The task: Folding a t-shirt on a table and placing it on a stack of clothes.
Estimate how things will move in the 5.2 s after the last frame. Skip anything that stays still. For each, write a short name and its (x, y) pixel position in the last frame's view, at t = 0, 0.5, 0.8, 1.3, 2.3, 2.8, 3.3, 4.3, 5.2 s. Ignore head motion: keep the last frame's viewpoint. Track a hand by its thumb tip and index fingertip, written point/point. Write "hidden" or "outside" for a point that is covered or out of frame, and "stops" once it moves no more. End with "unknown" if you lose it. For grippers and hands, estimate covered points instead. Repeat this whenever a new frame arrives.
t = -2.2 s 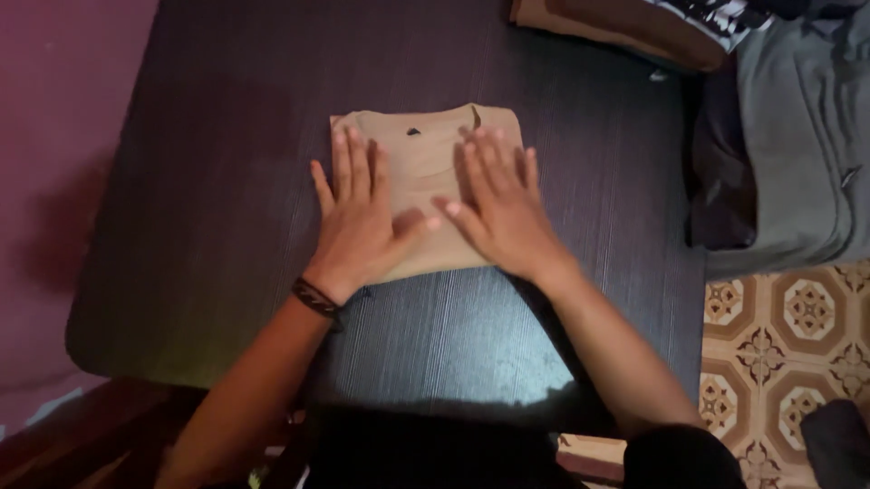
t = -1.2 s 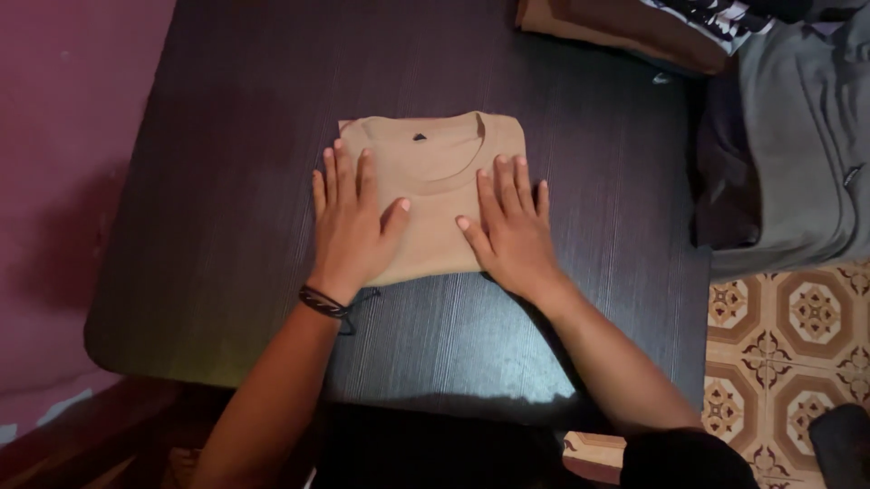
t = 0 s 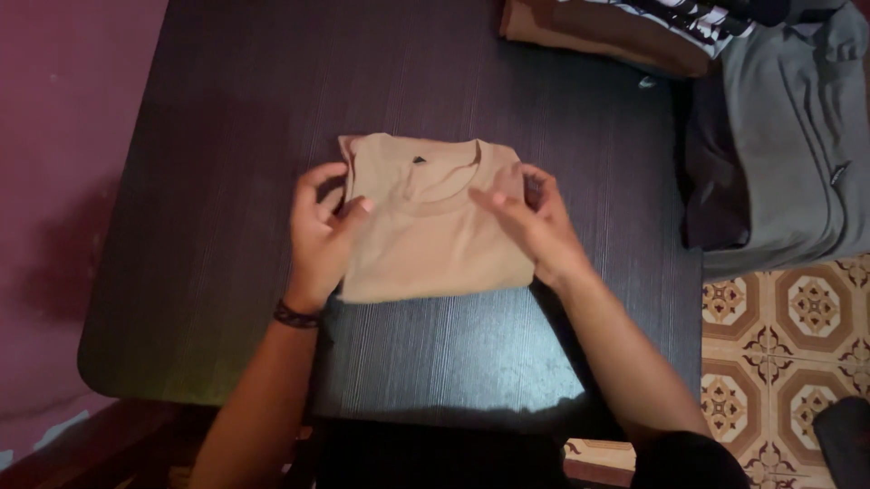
folded beige t-shirt: (435, 220) (447, 227) (439, 222) (443, 221) (448, 222) (455, 223) (454, 224) (450, 222) (458, 226)
left hand: (370, 203)/(339, 166) (363, 189)/(362, 163) (366, 177)/(335, 134) (380, 189)/(356, 144) (366, 213)/(344, 210) (390, 295)/(375, 288) (385, 288)/(370, 282) (446, 289)/(414, 226) (407, 191)/(375, 185)
right hand: (494, 195)/(526, 166) (509, 185)/(521, 162) (477, 194)/(496, 149) (425, 242)/(437, 178) (516, 171)/(530, 161) (536, 257)/(548, 241) (541, 264)/(548, 251) (475, 268)/(493, 208) (519, 200)/(536, 186)

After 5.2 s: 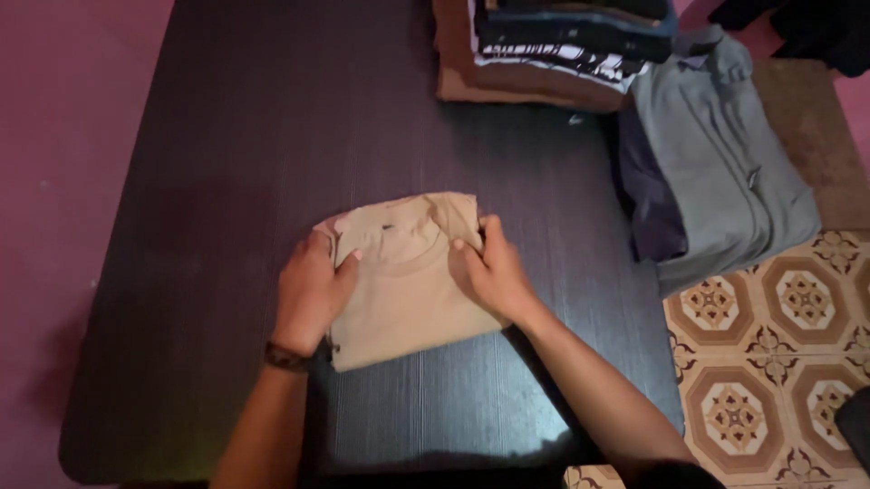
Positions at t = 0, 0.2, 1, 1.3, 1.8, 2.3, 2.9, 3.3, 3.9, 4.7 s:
folded beige t-shirt: (411, 278) (421, 264) (548, 52) outside outside outside outside outside hidden hidden
left hand: (358, 255)/(331, 255) (357, 233)/(331, 214) outside outside outside outside (338, 242)/(328, 204) (337, 249)/(329, 212) (329, 250)/(328, 221) (329, 254)/(330, 227)
right hand: (460, 247)/(473, 232) (486, 232)/(498, 212) outside outside outside outside (682, 168)/(711, 152) (679, 161)/(709, 143) (689, 160)/(710, 150) (703, 208)/(700, 214)

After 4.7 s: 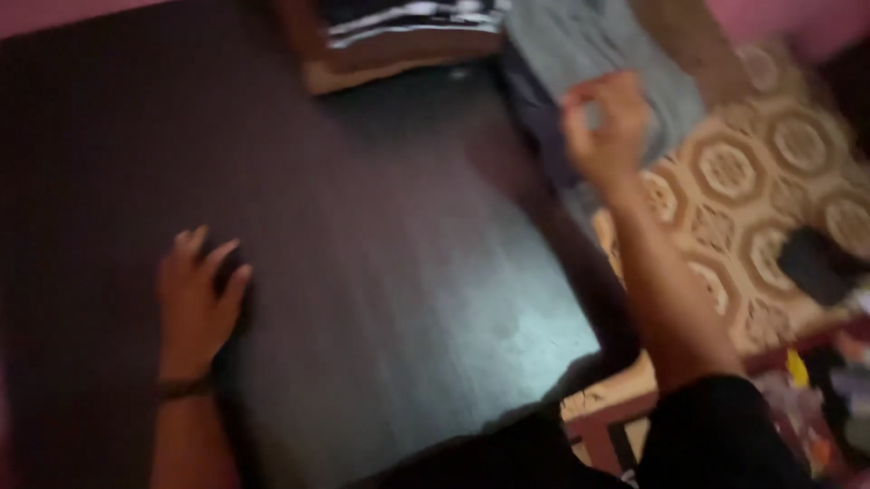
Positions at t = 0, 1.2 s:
right hand: (574, 98)/(573, 104) (451, 231)/(450, 223)

